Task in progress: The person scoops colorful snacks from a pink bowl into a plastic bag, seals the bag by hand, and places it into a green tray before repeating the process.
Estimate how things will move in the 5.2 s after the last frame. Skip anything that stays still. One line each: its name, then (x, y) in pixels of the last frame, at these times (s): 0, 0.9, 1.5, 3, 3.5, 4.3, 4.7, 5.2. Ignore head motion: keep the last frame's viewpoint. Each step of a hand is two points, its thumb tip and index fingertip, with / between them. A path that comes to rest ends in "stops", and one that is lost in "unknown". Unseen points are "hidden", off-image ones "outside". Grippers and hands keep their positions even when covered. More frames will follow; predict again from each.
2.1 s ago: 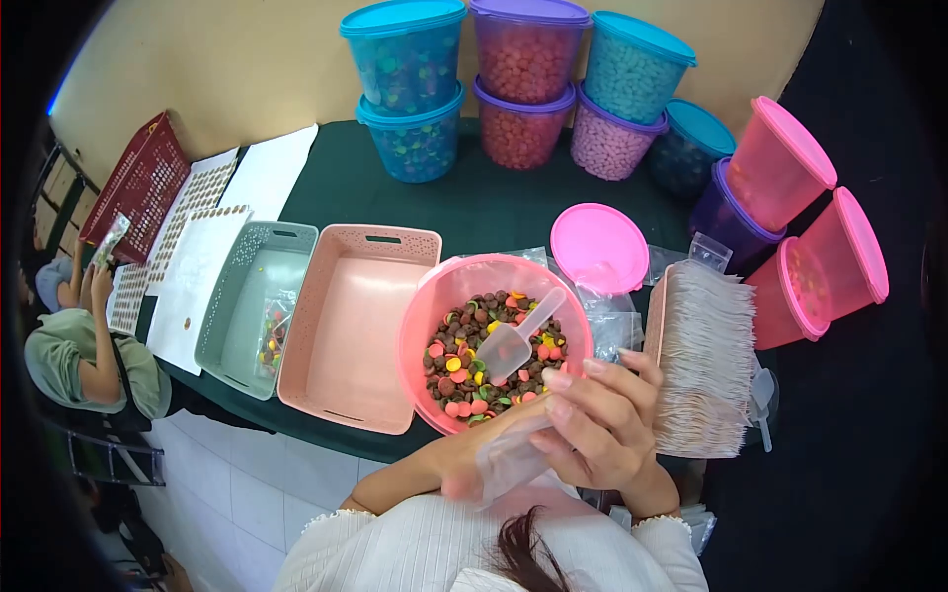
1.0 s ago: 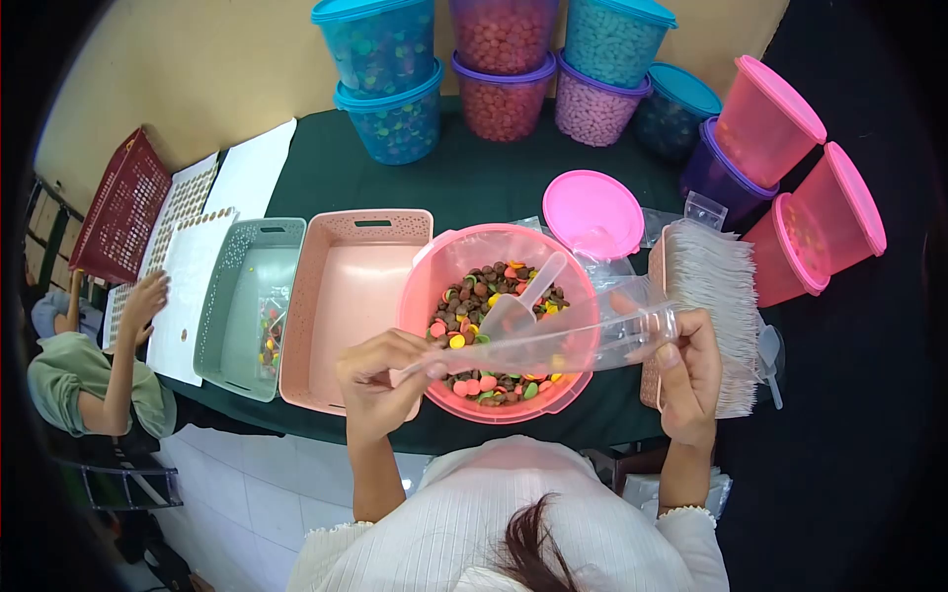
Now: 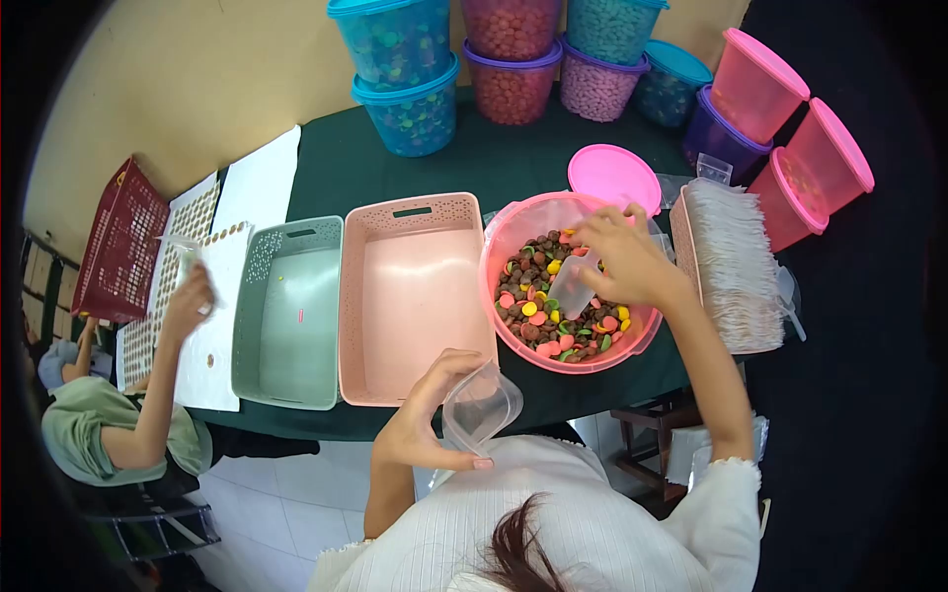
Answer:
clear plastic bag: (477, 413) (516, 399) (522, 392) (522, 335) (516, 346) stops
translucent plastic scoop: (579, 278) (536, 281) (568, 303) (597, 224) (586, 238) (574, 253) (546, 250) (562, 261)
left hand: (488, 471)/(490, 366) (541, 454)/(514, 347) (554, 442)/(507, 346) (554, 363)/(512, 293) (548, 372)/(509, 306) (547, 374)/(508, 307) stops
right hand: (584, 270)/(579, 244) (564, 277)/(550, 268) (588, 294)/(578, 290) (623, 220)/(615, 203) (605, 250)/(613, 251) (583, 239)/(585, 238) (561, 249)/(557, 241) (574, 244)/(565, 238)

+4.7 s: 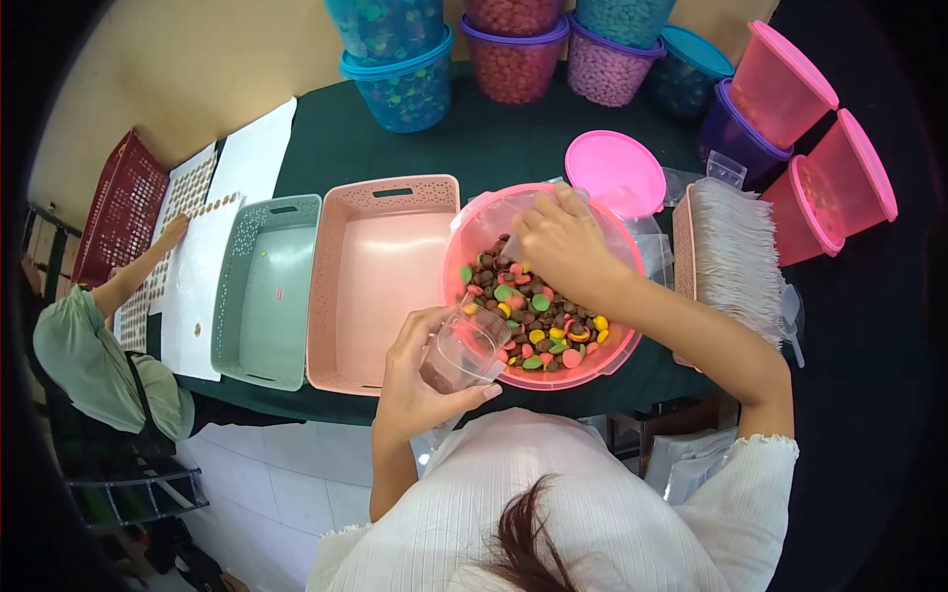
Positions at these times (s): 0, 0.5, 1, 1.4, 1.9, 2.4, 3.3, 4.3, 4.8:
clear plastic bag: (462, 355) (461, 357) (461, 358) (459, 360) (453, 367) (454, 366) (453, 365) (459, 375) (464, 378)
translucent plastic scoop: (521, 244) (542, 257) (530, 302) (521, 313) (520, 314) (545, 302) (526, 328) (571, 255) (546, 322)
left hand: (494, 392)/(459, 312) (492, 395)/(457, 314) (492, 397)/(459, 313) (489, 404)/(457, 312) (484, 420)/(456, 319) (485, 420)/(454, 319) (485, 418)/(454, 318) (491, 419)/(452, 326) (495, 423)/(461, 329)
right hand: (532, 248)/(531, 238) (552, 241)/(543, 233) (532, 279)/(527, 278) (522, 294)/(508, 291) (524, 304)/(521, 303) (555, 290)/(545, 284) (531, 303)/(515, 299) (574, 234)/(568, 230) (550, 303)/(538, 305)

